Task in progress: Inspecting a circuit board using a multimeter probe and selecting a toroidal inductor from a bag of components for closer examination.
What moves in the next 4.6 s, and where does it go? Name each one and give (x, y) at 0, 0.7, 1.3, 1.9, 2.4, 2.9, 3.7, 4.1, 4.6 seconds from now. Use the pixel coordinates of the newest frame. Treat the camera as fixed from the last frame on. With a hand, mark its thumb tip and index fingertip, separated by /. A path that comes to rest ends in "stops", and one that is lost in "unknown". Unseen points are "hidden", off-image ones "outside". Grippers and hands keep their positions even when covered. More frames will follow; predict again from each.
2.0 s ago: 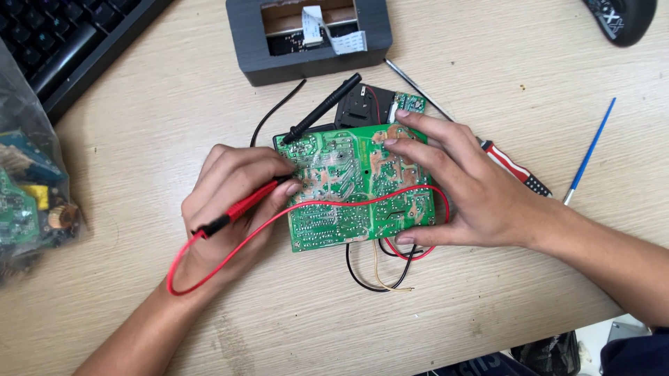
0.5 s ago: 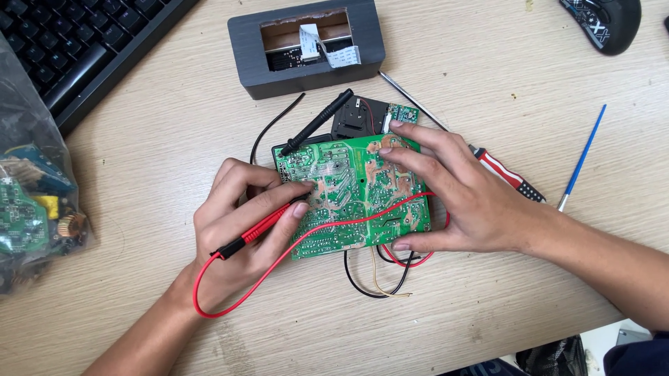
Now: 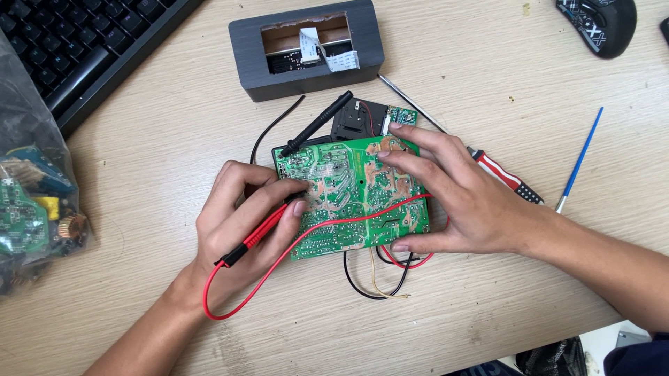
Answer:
red multimeter probe: (261, 230) (260, 231) (259, 231) (249, 225) (256, 237) (266, 241) (249, 224) stops
large green circuit board: (353, 197) (353, 197) (353, 197) (361, 206) (381, 228) (374, 225) (373, 211) (379, 208) (369, 206)
left hand: (302, 199)/(304, 184) (298, 202)/(303, 183) (297, 197)/(302, 179) (289, 193)/(298, 180) (286, 190)/(299, 188) (296, 198)/(296, 195) (291, 188)/(293, 184) (286, 186)/(283, 180) (288, 186)/(283, 179)
right hand: (394, 251)/(385, 156) (394, 251)/(388, 153) (395, 251)/(388, 152) (393, 248)/(386, 152) (391, 249)/(382, 148) (395, 251)/(390, 143) (398, 252)/(400, 148) stops

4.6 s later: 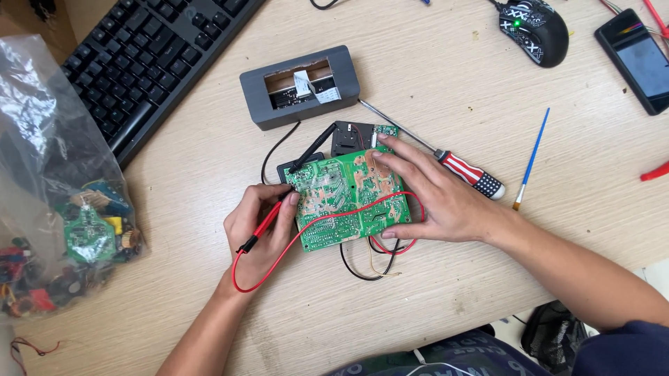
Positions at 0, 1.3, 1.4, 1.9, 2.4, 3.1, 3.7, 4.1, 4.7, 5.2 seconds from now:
red multimeter probe: (266, 222) (273, 230) (272, 232) (308, 254) (383, 211) (448, 178) (381, 123) (359, 130) (392, 158) (390, 157)
large green circuit board: (348, 200) (344, 197) (346, 199) (361, 218) (361, 218) (361, 218) (361, 218) (361, 218) (361, 218) (368, 192)
left hand: (293, 193)/(288, 188) (300, 200)/(295, 198) (301, 203)/(296, 199) (324, 225)/(322, 211) (397, 223)/(355, 219) (439, 200)/(391, 193) (297, 166)/(287, 184) (231, 182)/(239, 214) (294, 206)/(295, 215) (302, 219)/(310, 225)
right hand: (384, 238)/(376, 154) (375, 239)/(367, 157) (373, 238)/(367, 158) (378, 257)/(375, 210) (416, 203)/(398, 191) (465, 161)/(445, 156) (371, 148)/(361, 149) (357, 154)/(349, 156) (372, 166)/(366, 159) (376, 168)/(367, 162)

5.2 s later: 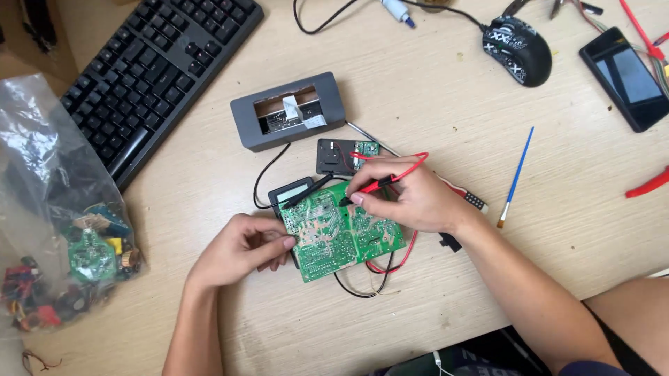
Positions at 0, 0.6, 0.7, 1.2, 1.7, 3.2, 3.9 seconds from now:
red multimeter probe: (369, 189) (366, 193) (365, 194) (354, 196) (353, 198) (352, 203) (361, 196)
right hand: (356, 199)/(347, 194) (352, 202)/(345, 198) (351, 198)/(344, 194) (340, 202)/(332, 195) (338, 204)/(328, 197) (342, 208)/(331, 193) (346, 199)/(335, 195)

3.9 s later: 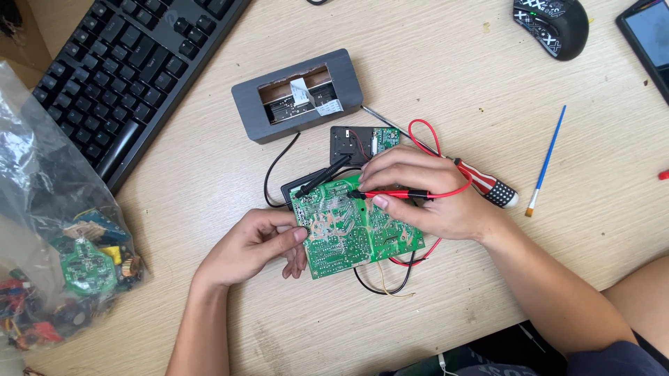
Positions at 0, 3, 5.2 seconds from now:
red multimeter probe: (390, 194) (446, 175) (439, 262)
large green circuit board: (358, 222) (413, 209) (413, 209)
clear plastic bag of components: (60, 235) (60, 235) (246, 178)
left hand: (307, 234)/(312, 251) (129, 220)/(139, 221) (175, 177)/(168, 145)
right hand: (373, 199)/(359, 194) (428, 151)/(430, 140) (445, 126)/(380, 102)

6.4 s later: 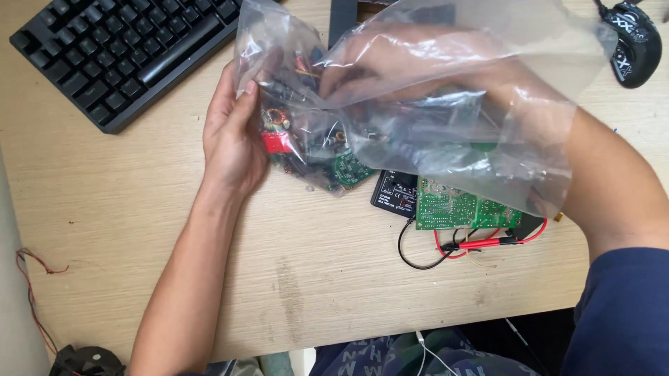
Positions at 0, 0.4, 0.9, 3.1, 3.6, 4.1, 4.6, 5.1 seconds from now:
clear plastic bag of components: (350, 104) (342, 96) (336, 102) (335, 102) (338, 94) (336, 96) (328, 107) (315, 116)
left hand: (256, 87)/(254, 53) (233, 81)/(215, 40) (227, 84)/(215, 46) (252, 109)/(247, 58) (255, 120)/(246, 62) (256, 91)/(248, 72) (252, 95)/(239, 46) (218, 110)/(242, 58)
right hand: (325, 108)/(329, 111) (336, 125)/(323, 117) (319, 159)/(312, 140) unknown

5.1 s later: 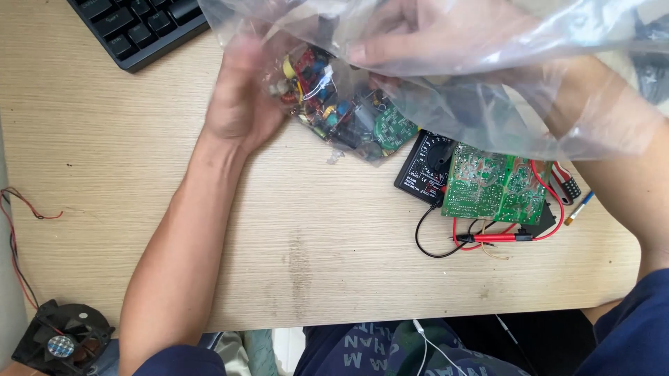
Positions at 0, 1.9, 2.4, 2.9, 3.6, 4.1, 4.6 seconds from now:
clear plastic bag of components: (366, 75) (372, 96) (367, 88) (379, 92) (416, 90) (410, 91) (410, 90)
left hand: (269, 49)/(295, 0) (289, 52)/(296, 44) (270, 12)/(304, 34) (212, 15)/(281, 3) (320, 41)/(316, 56) (311, 35)/(313, 54) (310, 34)/(314, 52)
right hand: (347, 57)/(377, 85) (388, 73)/(378, 56) (337, 73)/(321, 55) (400, 90)/(402, 81) (431, 82)/(376, 74) (373, 124)/(349, 104) (381, 76)/(361, 76)

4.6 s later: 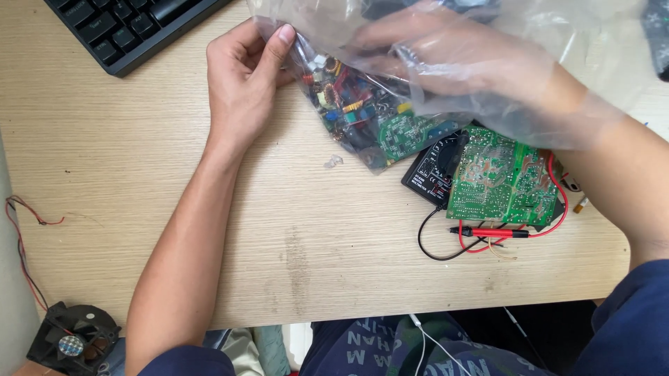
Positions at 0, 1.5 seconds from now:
clear plastic bag of components: (397, 81) (403, 63)
right hand: (364, 70)/(347, 70) (316, 79)/(332, 73)

